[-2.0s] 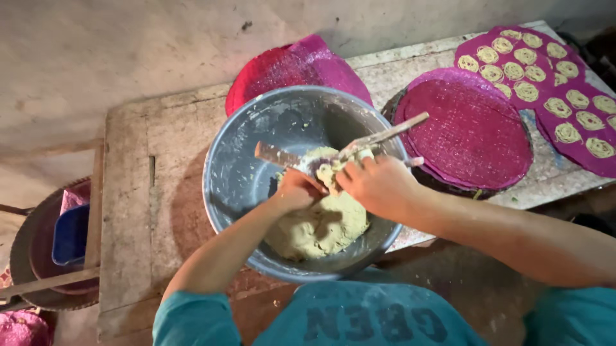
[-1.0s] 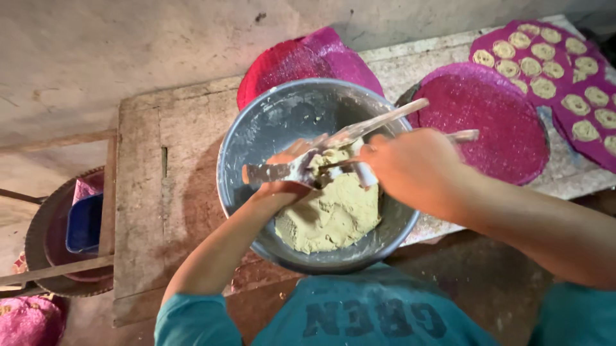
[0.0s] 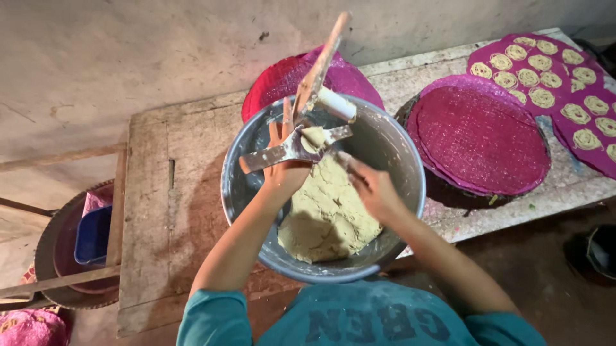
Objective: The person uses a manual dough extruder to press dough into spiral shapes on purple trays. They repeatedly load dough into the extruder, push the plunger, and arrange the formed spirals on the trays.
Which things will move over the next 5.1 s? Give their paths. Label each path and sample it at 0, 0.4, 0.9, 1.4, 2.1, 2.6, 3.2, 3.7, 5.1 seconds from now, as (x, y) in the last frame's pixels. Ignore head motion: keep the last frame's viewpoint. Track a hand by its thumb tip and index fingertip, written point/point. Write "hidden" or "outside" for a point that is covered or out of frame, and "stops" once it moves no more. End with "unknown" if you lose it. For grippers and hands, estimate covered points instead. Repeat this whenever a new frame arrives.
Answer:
wooden dough extruder: (304, 132) (276, 104) (481, 166) (601, 152) (568, 150) (522, 155) (529, 145) (529, 146) (500, 130)
thin wooden stick: (351, 170) (334, 195) (339, 215) stops
left hand: (316, 153)/(299, 107) (292, 137)/(288, 124) (449, 182)/(454, 168) (569, 174)/(571, 158) (507, 112)/(526, 94) (463, 121)/(471, 119) (464, 116)/(474, 115) (467, 117)/(476, 117) (431, 99)/(451, 103)
right hand: (349, 175)/(347, 157) (348, 200)/(337, 184) (590, 131)/(548, 89) outside (610, 156)/(575, 184) (561, 162)/(560, 194) (568, 154)/(570, 179) (566, 155)/(567, 179) (528, 133)/(531, 162)

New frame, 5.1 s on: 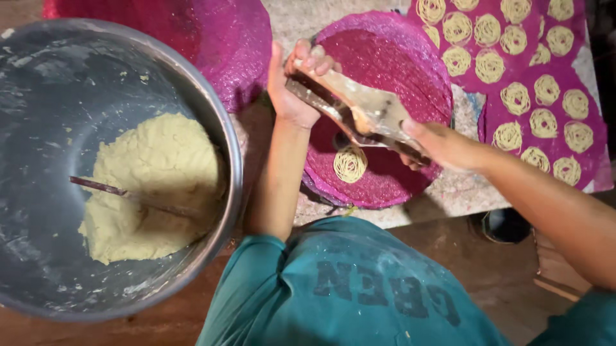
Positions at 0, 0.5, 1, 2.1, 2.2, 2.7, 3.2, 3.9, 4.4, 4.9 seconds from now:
wooden dough extruder: (366, 115) (338, 95) (339, 88) (390, 65) (408, 67) (448, 92) (363, 122) (339, 114) (342, 112) (364, 100)
left hand: (271, 43)/(298, 59) (236, 37)/(266, 50) (234, 30)/(266, 43) (307, 82)/(306, 68) (294, 83)/(285, 66) (305, 156)/(282, 134) (296, 62)/(308, 64) (275, 58)/(281, 74) (277, 55)/(282, 71) (319, 63)/(330, 73)
right hand: (406, 124)/(402, 159) (376, 102)/(387, 132) (377, 95)/(384, 121) (419, 84)/(406, 109) (437, 88)/(415, 112) (480, 123)/(437, 138) (400, 128)/(398, 161) (375, 119)/(379, 136) (377, 116)/(380, 132) (401, 113)/(395, 122)

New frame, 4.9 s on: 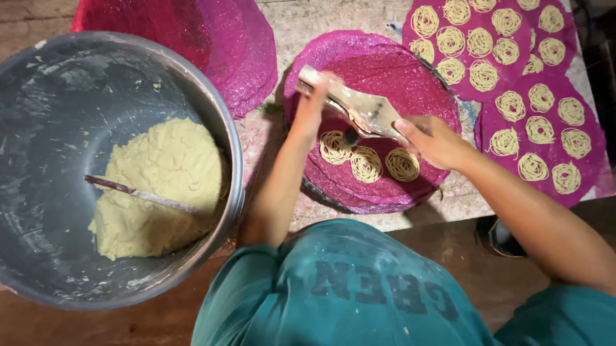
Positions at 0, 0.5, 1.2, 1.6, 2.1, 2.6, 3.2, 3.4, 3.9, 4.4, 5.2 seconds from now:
wooden dough extruder: (364, 113) (370, 100) (346, 157) (309, 328) (114, 251) (27, 133) (51, 134) (56, 133) (44, 144) (77, 175) (17, 182)
thin wooden stick: (144, 195) (144, 195) (144, 195) (144, 195) (144, 195) (143, 202) (145, 200) (146, 208) (146, 250) (145, 167) (98, 229)
left hand: (322, 81)/(332, 91) (317, 99)/(331, 104) (337, 139)/(333, 98) (219, 220)/(220, 192) (77, 258)/(107, 251) (53, 152)/(41, 136) (75, 147)/(28, 119) (80, 148)/(28, 118) (64, 160)/(27, 124) (105, 203)/(97, 167) (65, 217)/(32, 145)
right hand: (398, 124)/(394, 133) (399, 115)/(391, 126) (399, 181)/(416, 133) outside/(380, 333) (181, 222)/(167, 225) (145, 207)/(137, 188) (131, 213)/(133, 203) (132, 225)/(134, 217) (123, 267)/(124, 255) (114, 197)/(116, 185) (42, 253)/(58, 234)

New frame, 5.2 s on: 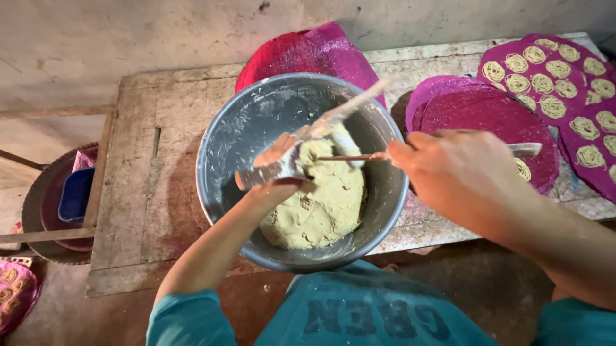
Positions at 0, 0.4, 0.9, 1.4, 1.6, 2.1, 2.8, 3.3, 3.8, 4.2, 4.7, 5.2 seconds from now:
wooden dough extruder: (296, 157) (293, 140) (316, 161) (313, 166) (302, 161) (288, 141) (285, 121) (297, 105) (505, 168) (565, 185) (587, 141) (570, 145)
thin wooden stick: (424, 154) (427, 149) (393, 163) (393, 172) (415, 149) (403, 155) (336, 159) (334, 211) stops
round tray with purple mesh sheets: (481, 137) (481, 137) (481, 137) (481, 137) (481, 137) (481, 137) (481, 137) (481, 137) (481, 137) (481, 137) (481, 137) (453, 160)
left hand: (321, 183)/(316, 129) (314, 162)/(307, 136) (328, 176)/(328, 152) (327, 187)/(329, 143) (313, 182)/(314, 132) (299, 156)/(295, 126) (296, 137)/(257, 90) (298, 143)/(298, 136) (460, 182)/(458, 166) (571, 208)/(564, 180) (487, 128)/(471, 101) (419, 166)/(395, 160)
right hand: (396, 167)/(398, 158) (397, 160)/(395, 154) (371, 173)/(362, 164) (369, 177)/(361, 165) (409, 167)/(403, 157) (382, 167)/(374, 154) (331, 156)/(325, 143) (355, 166)/(351, 132) (585, 166)/(610, 132) (594, 202)/outside outside/(561, 167) (610, 186)/(554, 169)

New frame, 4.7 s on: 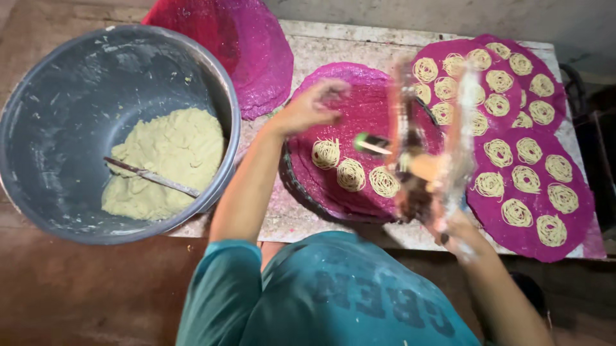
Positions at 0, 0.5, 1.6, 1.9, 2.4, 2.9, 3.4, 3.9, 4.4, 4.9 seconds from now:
wooden dough extruder: (428, 165) (429, 167) (446, 175) (447, 180) (371, 178) (439, 171) (433, 177) (360, 159) (356, 147) (358, 144)
round tray with purple mesh sheets: (364, 142) (354, 161) (359, 163) (365, 164) (356, 142) (367, 162) stops
left hand: (339, 130)/(338, 96) (301, 161)/(281, 148) (306, 174)/(306, 168) (306, 175)/(308, 166) (297, 106)/(347, 91) (313, 154)/(313, 143) (305, 130)/(291, 117) (303, 105)/(318, 103) (297, 100)/(312, 104) (299, 94)/(313, 97)
right hand: (439, 228)/(408, 190) (439, 221)/(416, 191) (484, 208)/(431, 194) (482, 212)/(432, 201) (415, 196)/(389, 210) (474, 194)/(438, 199) (461, 199)/(433, 206) (403, 173)/(390, 205) (392, 164)/(394, 194) (392, 161)/(395, 189)

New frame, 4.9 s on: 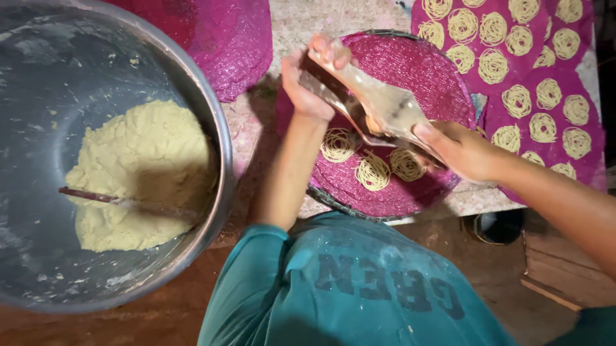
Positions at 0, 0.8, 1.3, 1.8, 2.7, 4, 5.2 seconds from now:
wooden dough extruder: (377, 113) (393, 130) (434, 108) (470, 127) (366, 81) (381, 59) (416, 93)
left hand: (294, 49)/(316, 54) (326, 105)/(332, 99) (346, 133)/(357, 109) (347, 147)/(359, 135) (278, 1)/(304, 18) outside/(321, 3) (365, 14)/(371, 35)
right hand: (418, 129)/(418, 158) (436, 152)/(421, 176) (462, 142)/(424, 149) (498, 169)/(441, 155) (401, 90)/(397, 122) (418, 70)/(416, 98) (451, 104)/(446, 139)

